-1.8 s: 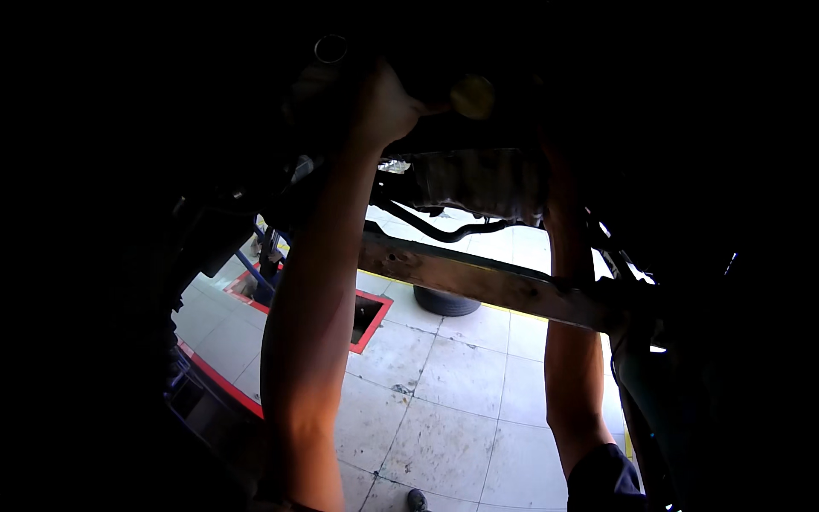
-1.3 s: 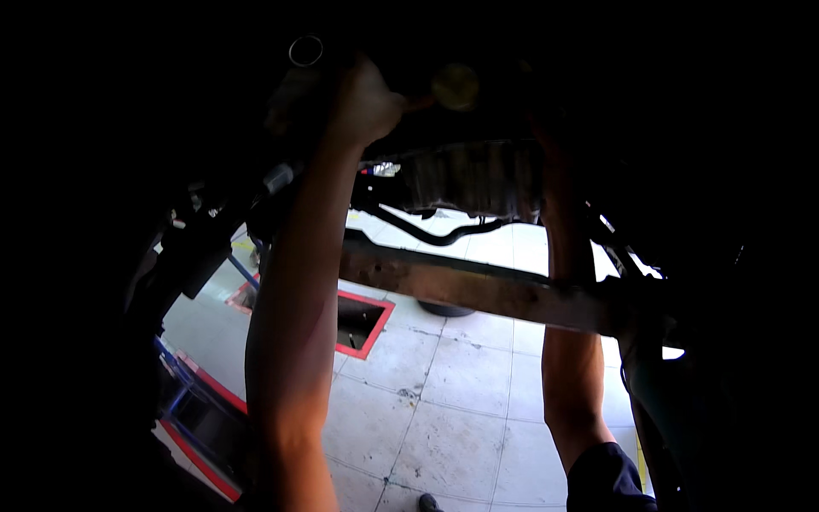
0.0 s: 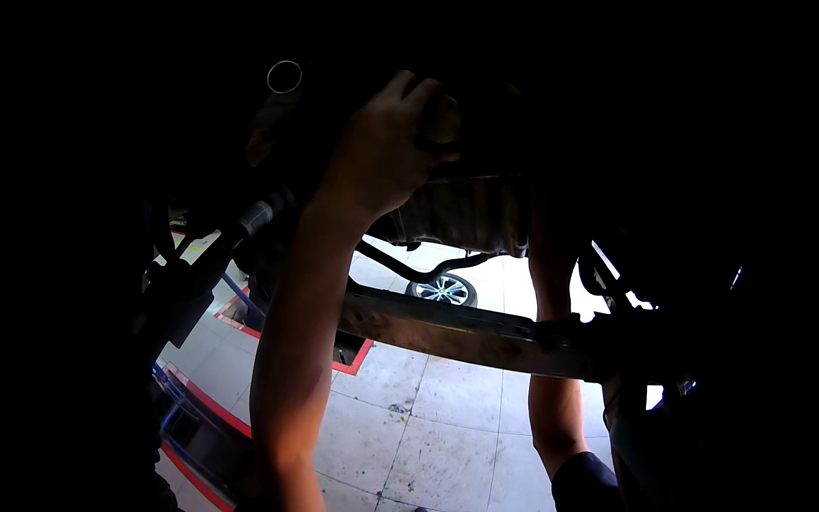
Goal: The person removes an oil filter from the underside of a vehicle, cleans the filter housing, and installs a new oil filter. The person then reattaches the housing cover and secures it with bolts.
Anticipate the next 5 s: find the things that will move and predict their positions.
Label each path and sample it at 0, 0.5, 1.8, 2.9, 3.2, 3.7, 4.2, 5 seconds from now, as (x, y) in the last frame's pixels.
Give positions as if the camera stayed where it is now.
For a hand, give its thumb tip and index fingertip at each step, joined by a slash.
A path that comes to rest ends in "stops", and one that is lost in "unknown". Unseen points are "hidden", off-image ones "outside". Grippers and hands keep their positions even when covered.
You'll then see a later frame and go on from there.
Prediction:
black engine housing cover: (454, 96) (429, 106) (436, 111) (435, 114) (433, 121) (429, 151) (458, 191) (497, 279)
dirty white plastic cup sleeve: (439, 122) (320, 85) (372, 191) hidden hidden hidden hidden hidden
left hand: (456, 154)/(444, 86) (356, 97)/(312, 75) (376, 204)/(367, 184) (387, 219)/(364, 211) (378, 220)/(357, 208) (376, 237)/(353, 231) (369, 239)/(359, 221) (361, 377)/(351, 369)
right hand: (523, 201)/(534, 173) (522, 220)/(521, 190) (535, 165)/(543, 153) (552, 143)/(555, 134) (538, 147)/(544, 136) (504, 169)/(540, 130) (540, 240)/(554, 201) (537, 352)/(542, 332)

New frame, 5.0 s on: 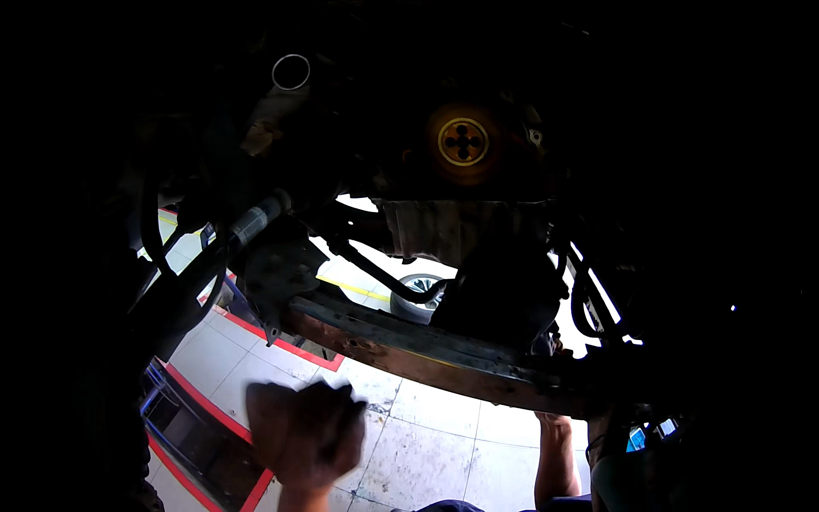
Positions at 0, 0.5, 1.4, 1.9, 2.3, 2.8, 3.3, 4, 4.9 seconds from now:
black engine housing cover: (496, 294) (448, 410) (408, 377) (407, 379) (396, 386) (402, 412) (416, 506) outside (724, 478)
dirty white plastic cup sleeve: hidden hidden hidden hidden (390, 451) (386, 484) hidden hidden (704, 503)
left hand: (350, 404)/(340, 398) (470, 444)/(462, 430) (440, 431)/(434, 418) (436, 436)/(425, 417) (427, 447)/(422, 429) (421, 479)/(420, 466) outside outside (715, 478)/(703, 495)
right hand: (530, 373)/(537, 352) (485, 419)/(482, 406) (476, 401)/(472, 384) (479, 402)/(476, 382) (480, 393)/(462, 380) (466, 442)/(455, 424) outside outside (737, 491)/(732, 488)

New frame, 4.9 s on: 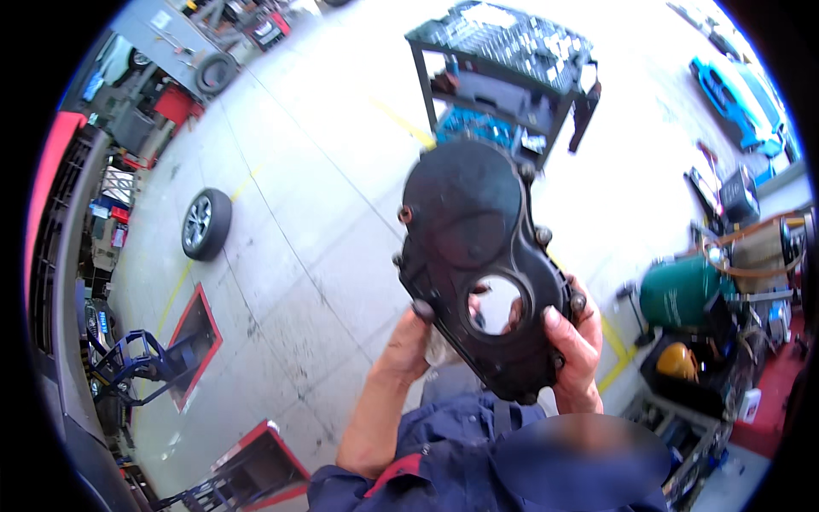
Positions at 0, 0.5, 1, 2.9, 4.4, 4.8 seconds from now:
black engine housing cover: (480, 256) (423, 49) outside outside outside outside
dirty white plastic cup sleeve: (439, 348) (414, 134) (373, 69) outside hidden hidden
left hand: (411, 298)/(470, 285) (362, 75)/(414, 69) (318, 18)/(350, 5) outside outside outside
right hand: (549, 311)/(539, 280) (525, 57)/(498, 52) (378, 88)/(360, 48) outside outside outside

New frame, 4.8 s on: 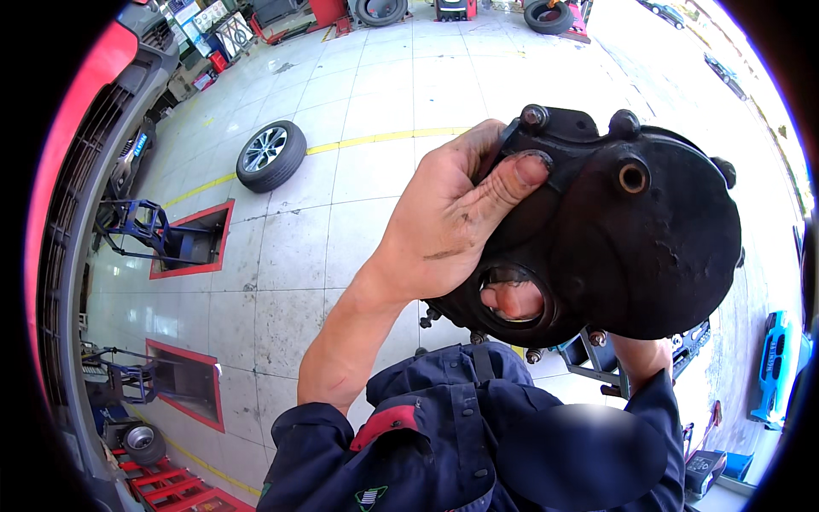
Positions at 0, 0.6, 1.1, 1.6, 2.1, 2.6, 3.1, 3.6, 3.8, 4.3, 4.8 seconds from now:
black engine housing cover: (599, 241) (592, 243) (607, 256) (594, 258) (592, 257) (525, 165) (483, 149) (458, 135) (450, 118) (479, 142) (469, 148)
dirty white plastic cup sleeve: hidden hidden hidden hidden hidden hidden (658, 236) (502, 218) (497, 221) (480, 257) (470, 266)
left hand: (554, 158)/(551, 159) (550, 165)/(548, 169) (539, 185)/(544, 159) (552, 201)/(545, 177) (549, 204)/(540, 179) (400, 102)/(464, 124) (386, 99)/(423, 106) (410, 123)/(406, 97) (388, 131)/(388, 97) (474, 272)/(388, 149) (472, 302)/(377, 170)
right hand: (533, 204)/(510, 152) (520, 214)/(499, 167) (509, 228)/(489, 186) (502, 230)/(481, 195) (528, 220)/(500, 204) (619, 186)/(581, 174) (733, 238)/(693, 201) (498, 235)/(523, 206) (474, 282)/(558, 162) (505, 267)/(518, 173) (487, 291)/(508, 184)

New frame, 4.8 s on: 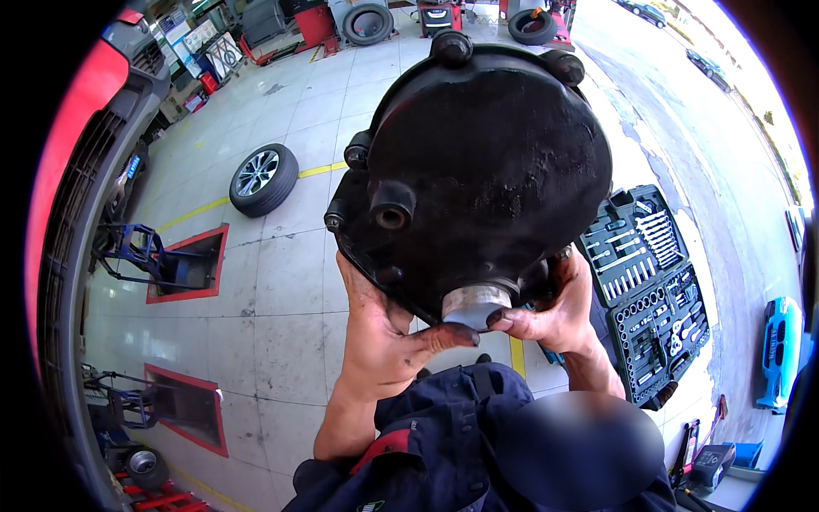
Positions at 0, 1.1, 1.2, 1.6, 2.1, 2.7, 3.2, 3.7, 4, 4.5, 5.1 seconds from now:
black engine housing cover: (471, 189) (457, 179) (452, 180) (360, 203) (372, 203) (409, 204) (448, 212) (361, 211) (314, 222) (335, 205) (359, 186)
dirty white plastic cup sleeve: (476, 307) (473, 281) (473, 280) (448, 284) (415, 289) (427, 284) (448, 266) (467, 250) (518, 255) (514, 264) (540, 242)
left hand: (479, 342)/(379, 215) (466, 287)/(381, 204) (460, 286)/(380, 202) (374, 275)/(417, 227) (366, 285)/(415, 266) (391, 272)/(437, 264) (402, 251)/(447, 248) (356, 236)/(433, 250) (333, 238)/(422, 244) unknown
right hand: (493, 329)/(509, 223) (487, 283)/(495, 216) (487, 280)/(495, 212) (507, 305)/(492, 248) (413, 339)/(418, 245) (429, 331)/(445, 259) (464, 311)/(480, 262) (487, 272)/(490, 233) (496, 291)/(510, 219) (496, 301)/(503, 221) (522, 284)/(557, 188)

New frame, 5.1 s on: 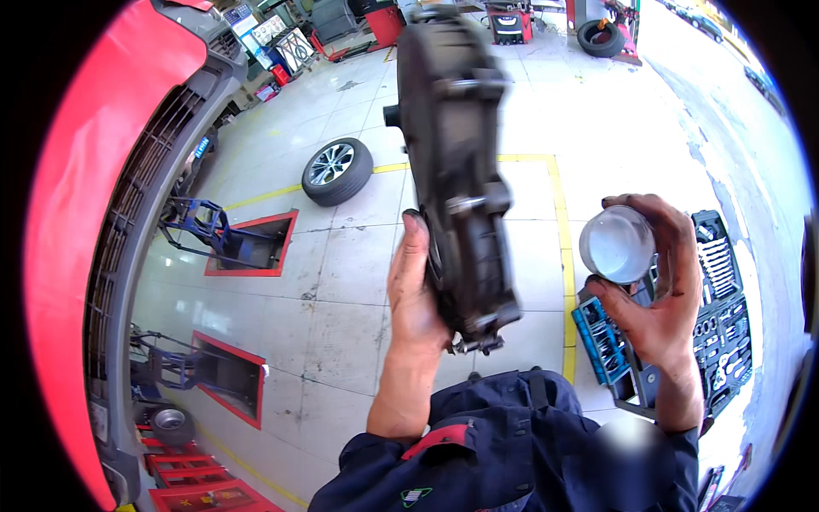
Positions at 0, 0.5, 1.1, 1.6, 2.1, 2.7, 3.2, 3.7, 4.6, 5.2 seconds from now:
black engine housing cover: (461, 179) (466, 161) (451, 151) (452, 146) (463, 139) (467, 129) (483, 129) (467, 130) (431, 166) (460, 166)
dirty white plastic cup sleeve: (618, 246) (662, 256) (654, 264) (637, 263) (643, 276) (523, 267) (517, 267) (625, 228) (486, 247) (478, 252)
left hand: (397, 222)/(454, 208) (388, 216)/(414, 210) (377, 233)/(388, 211) (386, 248)/(365, 218) (422, 270)/(355, 242) (451, 253)/(366, 235) (466, 260)/(384, 244) (385, 224)/(367, 201) (444, 230)/(509, 219) (459, 217)/(510, 202)
right hand: (599, 284)/(636, 198) (635, 297)/(706, 213) (626, 302)/(701, 219) (610, 292)/(675, 214) (600, 312)/(684, 259) (506, 297)/(553, 238) (511, 283)/(508, 216) (608, 264)/(644, 167) (500, 309)/(489, 266) (493, 316)/(478, 262)

